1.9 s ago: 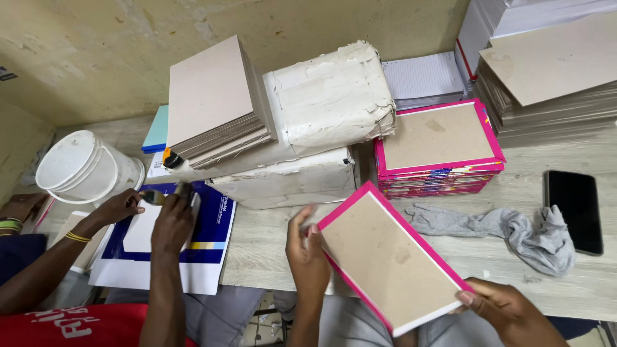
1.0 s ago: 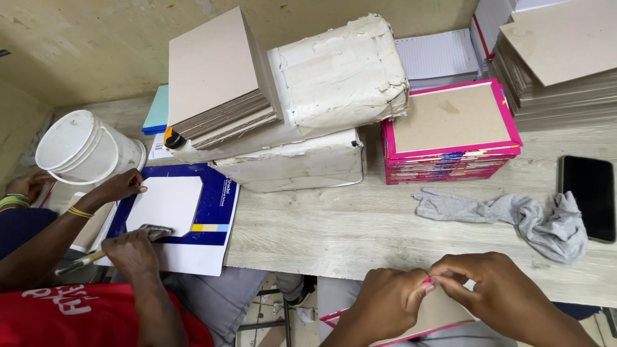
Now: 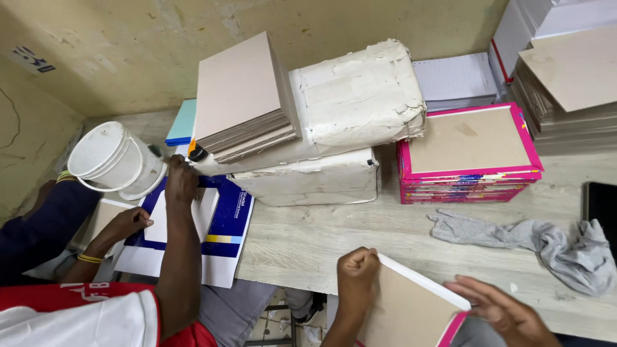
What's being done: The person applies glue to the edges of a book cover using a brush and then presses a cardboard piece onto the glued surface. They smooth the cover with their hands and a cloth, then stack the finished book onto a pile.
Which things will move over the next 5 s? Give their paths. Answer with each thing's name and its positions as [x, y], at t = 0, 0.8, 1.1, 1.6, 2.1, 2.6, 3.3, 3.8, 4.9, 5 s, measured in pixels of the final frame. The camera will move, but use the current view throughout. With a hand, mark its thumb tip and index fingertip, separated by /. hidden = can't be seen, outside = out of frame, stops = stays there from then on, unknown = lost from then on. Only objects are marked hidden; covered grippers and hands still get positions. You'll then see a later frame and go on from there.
pink-edged cardboard book cover: [410, 310] [457, 342] [462, 345] outside [432, 318] [424, 341] [416, 282] [422, 298] [389, 294] [389, 294]
grey cloth: [535, 241] [535, 241] [535, 241] [535, 241] [535, 241] [535, 241] [535, 241] [535, 241] [513, 241] [513, 242]
left hand: [373, 257]/[359, 274] [446, 289]/[449, 301] [444, 300]/[456, 295] [452, 295]/[438, 311] [350, 267]/[403, 281] [382, 299]/[387, 296] [402, 237]/[398, 218] [422, 255]/[426, 226] [392, 272]/[407, 264] [391, 272]/[409, 266]
right hand: [483, 306]/[459, 279] [448, 305]/[452, 321] [454, 307]/[463, 328] [453, 302]/[485, 325] [476, 269]/[467, 290] [460, 307]/[446, 320] [458, 242]/[449, 234] [435, 261]/[448, 235] [452, 297]/[453, 302] [444, 280]/[441, 286]

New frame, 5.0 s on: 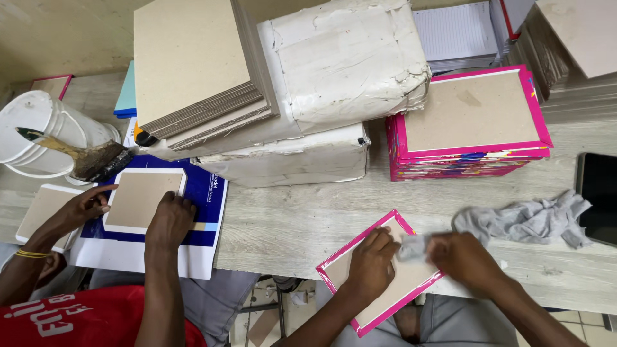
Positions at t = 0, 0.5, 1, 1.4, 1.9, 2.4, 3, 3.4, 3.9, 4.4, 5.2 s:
pink-edged cardboard book cover: [378, 273] [379, 272] [378, 270] [381, 268] [419, 260] [418, 246] [415, 242] [422, 272] [414, 255] [431, 250] [453, 272]
grey cloth: [511, 222] [512, 224] [508, 221] [541, 201] stops
left hand: [381, 253]/[399, 246] [381, 253]/[398, 247] [386, 262]/[398, 250] [327, 286]/[315, 281] [358, 281]/[377, 269] [340, 248]/[362, 226] [347, 238]/[363, 231] [358, 243]/[352, 265] [340, 218]/[338, 249] [371, 279]/[375, 309] [368, 275]/[370, 263]
right hand: [434, 257]/[430, 263] [443, 269]/[449, 274] [443, 268]/[446, 271] [531, 249]/[546, 215] [484, 216]/[461, 229] [515, 223]/[462, 224] [494, 212]/[456, 226] [483, 226]/[466, 245] [479, 245]/[451, 254] [496, 250]/[470, 256] [589, 262]/[505, 244]

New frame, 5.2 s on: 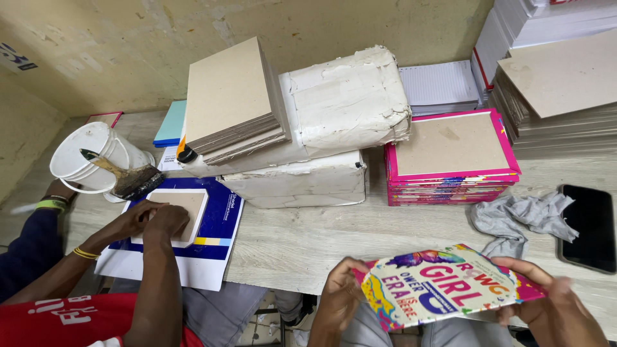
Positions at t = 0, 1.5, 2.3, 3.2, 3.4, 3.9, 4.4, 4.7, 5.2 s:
pink-edged cardboard book cover: [443, 286] [452, 195] hidden hidden hidden hidden hidden hidden hidden
bunch of colourful pink book covers: [450, 150] [452, 187] [439, 234] [425, 238] [423, 234] [431, 245] [429, 241] stops
left hand: [363, 282]/[366, 273] [398, 195]/[391, 173] [379, 246]/[373, 212] [369, 242]/[352, 201] [372, 236]/[351, 200] [362, 229]/[374, 229] [370, 229]/[369, 213] [451, 263]/[420, 209] [435, 269]/[418, 209]
right hand: [562, 275]/[493, 265] [514, 204]/[515, 192] [467, 260]/[479, 248] [490, 260]/[483, 209] [481, 245]/[483, 210] [481, 248]/[476, 230] [472, 242]/[474, 228] [472, 238]/[471, 226] [435, 283]/[444, 229]

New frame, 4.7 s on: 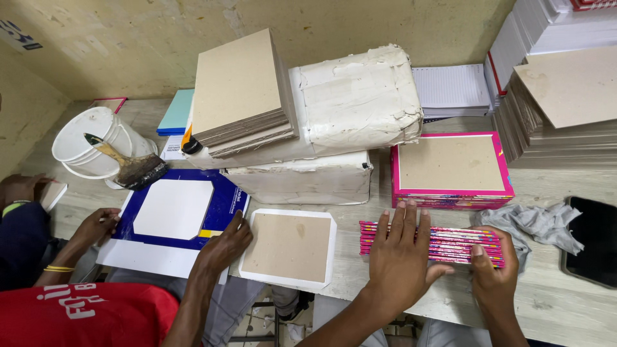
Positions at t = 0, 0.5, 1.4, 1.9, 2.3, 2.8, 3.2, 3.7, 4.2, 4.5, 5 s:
bunch of colourful pink book covers: [434, 244] [432, 244] [461, 268] [478, 216] [476, 172] [462, 155] [464, 160] stops
cardboard book cover with white flaps: [288, 248] [288, 248] [288, 248] [288, 248] [288, 248] [288, 248] [288, 248] [290, 251] [286, 267] [283, 287] [384, 289]
left hand: [456, 270]/[426, 213] [438, 275]/[424, 213] [443, 256]/[428, 243] [382, 198]/[388, 193] [404, 199]/[394, 173] [418, 209]/[391, 180] [398, 265]/[398, 252] [279, 268]/[269, 285] [282, 284]/[271, 283] [269, 303]/[263, 291] [376, 267]/[390, 256]
right hand: [478, 244]/[477, 232] [438, 288]/[449, 235] [467, 304]/[454, 301] [499, 251]/[497, 235] [489, 192]/[491, 185] [467, 173]/[465, 171] [483, 220]/[468, 239] [472, 234]/[464, 249] [442, 247]/[436, 254] [452, 265]/[449, 262] [415, 279]/[410, 253]

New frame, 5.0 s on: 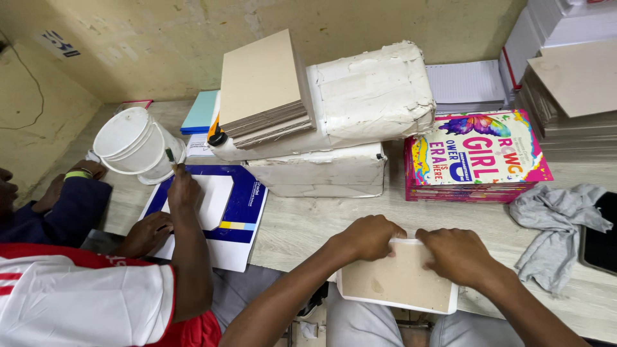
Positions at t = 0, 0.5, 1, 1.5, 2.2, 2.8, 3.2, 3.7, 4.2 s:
grey cloth: [557, 224] [557, 224] [557, 224] [514, 197] [504, 211] [493, 209] [482, 203] [519, 230] [546, 228]
cardboard book cover with white flaps: [397, 276] [423, 258] [416, 269] [412, 265] [410, 266] [408, 262] [412, 257] [413, 262] [414, 277]
left hand: [390, 254]/[404, 245] [394, 223]/[395, 214] [428, 269]/[445, 251] [420, 266]/[431, 260] [422, 268]/[435, 245] [423, 263]/[408, 228] [417, 253]/[407, 243] [416, 257]/[403, 237] [409, 310]/[408, 306]
right hand: [428, 267]/[423, 242] [461, 250]/[464, 228] [512, 282]/[525, 256] [481, 286]/[476, 291] [485, 300]/[470, 290] [462, 287]/[447, 270] [403, 227]/[391, 224] [523, 325]/[491, 307] [481, 268]/[472, 255]

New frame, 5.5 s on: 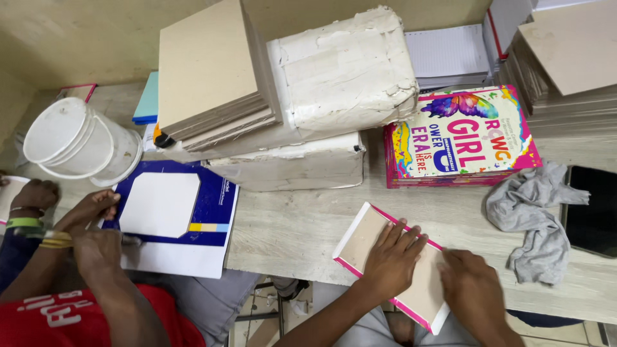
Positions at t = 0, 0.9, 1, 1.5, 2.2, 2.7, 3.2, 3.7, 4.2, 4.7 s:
grey cloth: [532, 212] [497, 198] [496, 198] [498, 199] [480, 194] [495, 200] [491, 200] [513, 214] stops
cardboard book cover with white flaps: [395, 267] [399, 269] [398, 268] [395, 270] [398, 266] [400, 267] [396, 268] [398, 272] [399, 270] [431, 309]
left hand: [418, 255]/[425, 237] [399, 258]/[410, 246] [399, 258]/[408, 242] [414, 261]/[412, 234] [410, 259]/[392, 233] [406, 252]/[394, 221] [404, 255]/[396, 223] [391, 270]/[379, 272] [405, 305]/[407, 312] [392, 256]/[395, 260]
right hand: [444, 267]/[444, 252] [424, 243]/[418, 248] [441, 253]/[438, 261] [426, 246]/[422, 250] [393, 218]/[389, 225] [469, 275]/[469, 284] [472, 277]/[473, 288] [473, 249]/[472, 243] [381, 211]/[379, 224] [406, 260]/[406, 271]

